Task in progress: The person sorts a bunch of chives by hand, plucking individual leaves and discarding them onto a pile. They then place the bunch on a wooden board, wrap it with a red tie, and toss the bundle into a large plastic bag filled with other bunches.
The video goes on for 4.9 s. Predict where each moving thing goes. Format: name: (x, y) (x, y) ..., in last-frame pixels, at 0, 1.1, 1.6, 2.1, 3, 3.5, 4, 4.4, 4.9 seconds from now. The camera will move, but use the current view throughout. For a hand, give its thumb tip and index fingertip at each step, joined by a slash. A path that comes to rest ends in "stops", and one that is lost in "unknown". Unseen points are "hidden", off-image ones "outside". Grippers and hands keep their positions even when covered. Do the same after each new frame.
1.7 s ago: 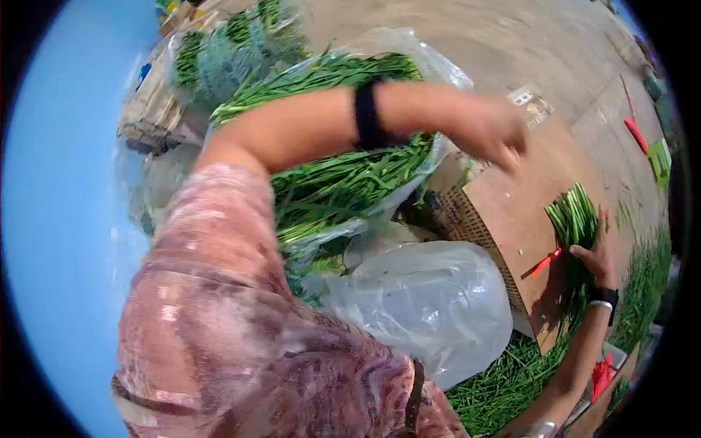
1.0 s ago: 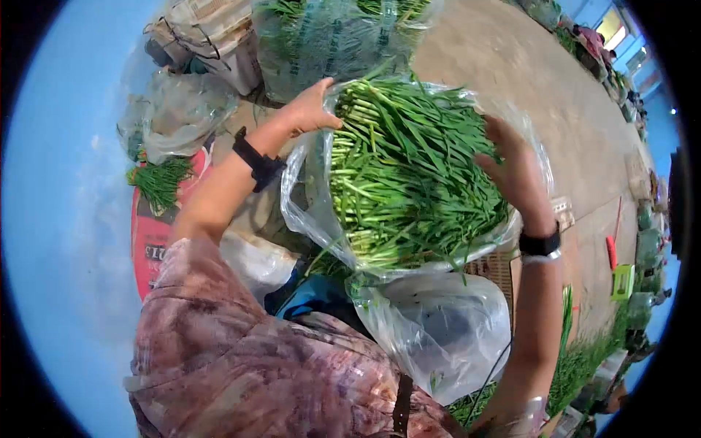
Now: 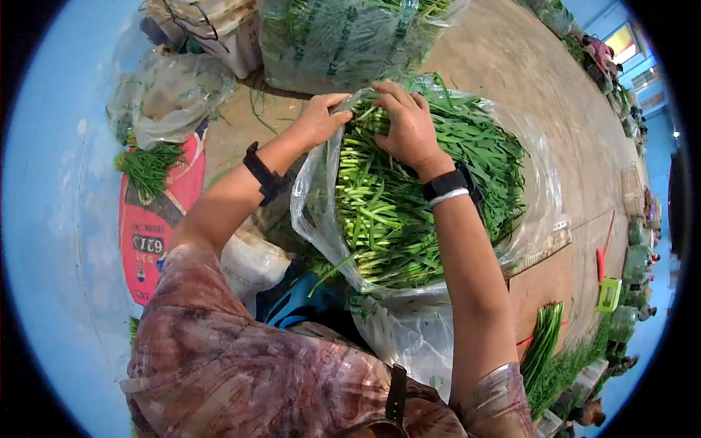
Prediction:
bunch of green chives: (411, 115) (455, 138) (446, 147) (458, 152) (479, 175) (483, 170) (566, 218) (574, 375) (542, 424)
left hand: (348, 115)/(348, 98) (412, 144)/(424, 111) (429, 136)/(435, 122) (409, 145)/(414, 137) (466, 153)/(461, 142) (416, 135)/(454, 86) unknown
right hand: (380, 134)/(376, 103) (441, 143)/(448, 117) (418, 156)/(450, 107) (438, 153)/(456, 125) (456, 169)/(480, 147) (462, 156)/(479, 144) (622, 252)/(628, 241) unknown

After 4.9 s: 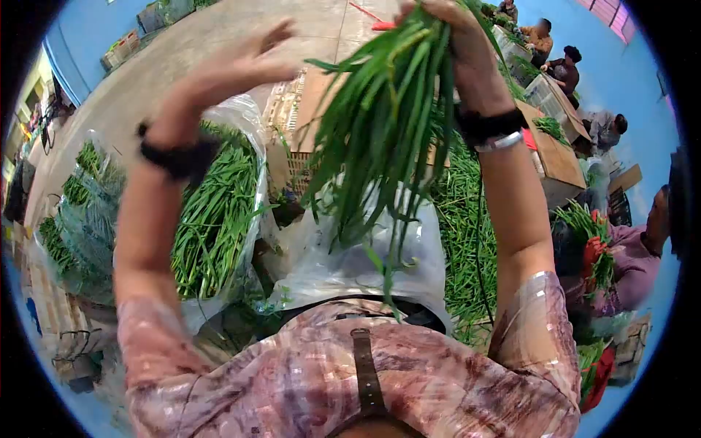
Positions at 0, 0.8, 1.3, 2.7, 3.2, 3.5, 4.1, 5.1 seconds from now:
bunch of green chives: (386, 115) (407, 204) (422, 202) (471, 187) (469, 192) (435, 216) (433, 221) (424, 219)
left hand: (290, 76)/(292, 28) (384, 183)/(446, 200) (435, 181)/(460, 193) (468, 217)/(464, 206) (447, 229)/(448, 220) (427, 235)/(427, 231) (409, 227)/(420, 239) (393, 226)/(416, 235)
right hand: (442, 6)/(410, 7) (425, 109)/(412, 111) (462, 119)/(448, 116) (479, 171)/(479, 163) (505, 210)/(489, 197) (492, 230)/(478, 231) (481, 215)/(474, 212) (470, 207)/(465, 203)

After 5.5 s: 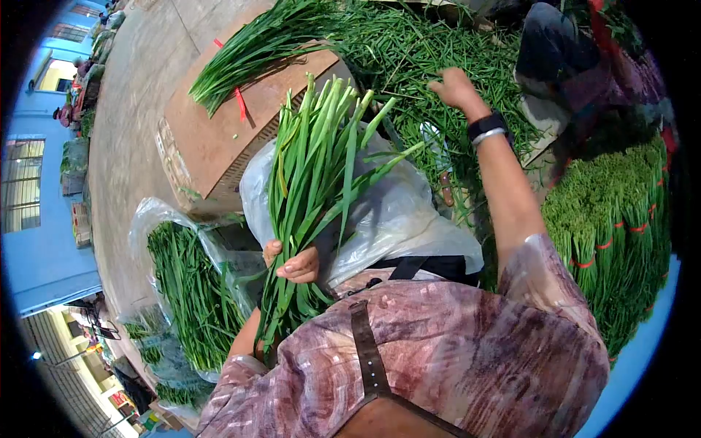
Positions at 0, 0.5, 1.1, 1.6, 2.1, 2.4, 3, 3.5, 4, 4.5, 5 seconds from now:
bunch of green chives: (310, 194) (305, 195) (307, 196) (307, 201) (308, 207) (312, 208) (316, 207) (322, 211) stops
left hand: (276, 243)/(314, 225) (273, 248)/(305, 231) (275, 248)/(314, 225) (283, 248)/(309, 247) (293, 249)/(324, 241) (310, 257)/(336, 240) (332, 268)/(331, 242) (330, 269)/(335, 247) (336, 267)/(335, 247) (326, 265)/(335, 247) (324, 266)/(334, 247)
right hand: (430, 85)/(438, 75) (372, 89)/(369, 92) (399, 85)/(396, 83) (422, 106)/(429, 98) (369, 143)/(374, 125) (380, 129)/(377, 122) (367, 137)/(360, 116) (412, 103)/(409, 99) (359, 129)/(368, 122) (419, 65)/(430, 63) (360, 146)/(361, 140)

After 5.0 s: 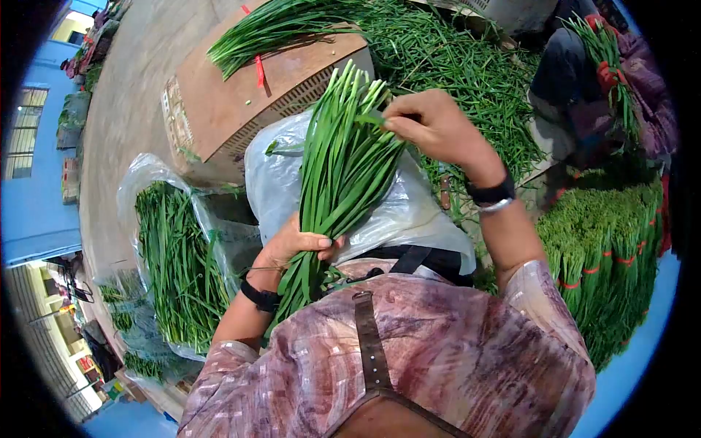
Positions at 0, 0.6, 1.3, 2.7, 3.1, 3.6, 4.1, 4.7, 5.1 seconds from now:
bunch of green chives: (336, 184) (340, 179) (334, 187) (328, 192) (327, 184) (327, 187) (317, 172) (321, 171) (320, 141)
left hand: (331, 242)/(342, 225) (333, 242)/(342, 225) (331, 244)/(338, 224) (319, 238)/(331, 214) (316, 231)/(332, 209) (318, 239)/(337, 215) (315, 241)/(315, 208) (315, 237)/(319, 211) (282, 194)/(292, 138)
right hand: (389, 125)/(390, 120) (365, 80)/(370, 84) (393, 141)/(386, 129) (392, 141)/(402, 138) (359, 131)/(368, 121) (388, 125)/(390, 128) (414, 115)/(400, 101) (377, 117)/(381, 105) (440, 91)/(414, 77)

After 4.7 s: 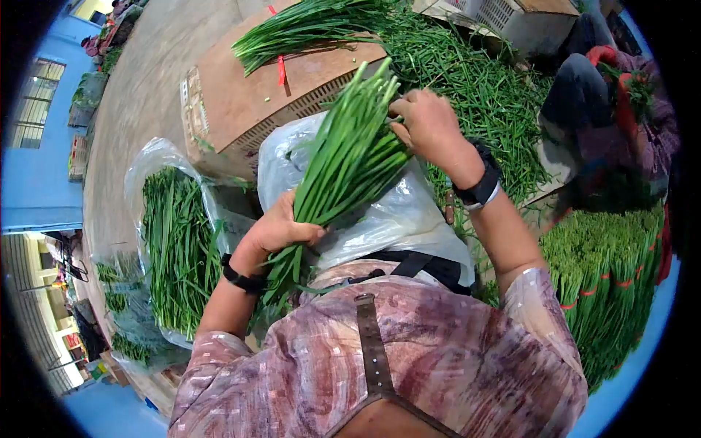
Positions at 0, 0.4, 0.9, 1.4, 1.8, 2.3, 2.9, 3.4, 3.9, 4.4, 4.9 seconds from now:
bunch of green chives: (334, 170) (337, 140) (337, 153) (339, 156) stops
left hand: (322, 232)/(328, 207) (294, 188)/(311, 134) (298, 183)/(307, 142) (301, 184)/(313, 143) (299, 183)/(314, 144) (302, 186)/(313, 146) (293, 182)/(317, 148) stops
right hand: (392, 123)/(397, 113) (453, 102)/(430, 88) (448, 150)/(426, 138) (426, 170)/(421, 152) (426, 151)/(424, 147) (476, 150)/(474, 146) (425, 144)/(429, 144) (434, 146)/(442, 138) (437, 152)/(447, 145) (436, 163)/(446, 162) (455, 118)/(461, 118)

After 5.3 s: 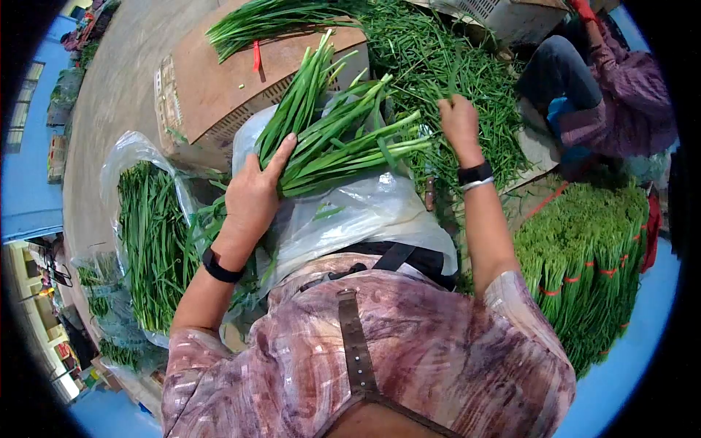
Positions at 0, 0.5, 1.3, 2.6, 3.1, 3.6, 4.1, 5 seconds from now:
bunch of green chives: (315, 142) (317, 142) (313, 142) (306, 145) (306, 144) (313, 150) (312, 156) (318, 153)
left hand: (274, 176)/(294, 138) (270, 174)/(297, 139) (273, 174)/(298, 138) (269, 172)/(282, 128) (272, 175)/(271, 127) (275, 177)/(298, 140) (275, 177)/(300, 144) (279, 180)/(300, 148)
right hand: (436, 100)/(447, 105) (383, 104)/(387, 107) (388, 89)/(389, 65) (391, 134)/(383, 111) (382, 82)/(385, 77) (392, 172)/(390, 163) (380, 168)/(368, 158) (452, 120)/(461, 111)

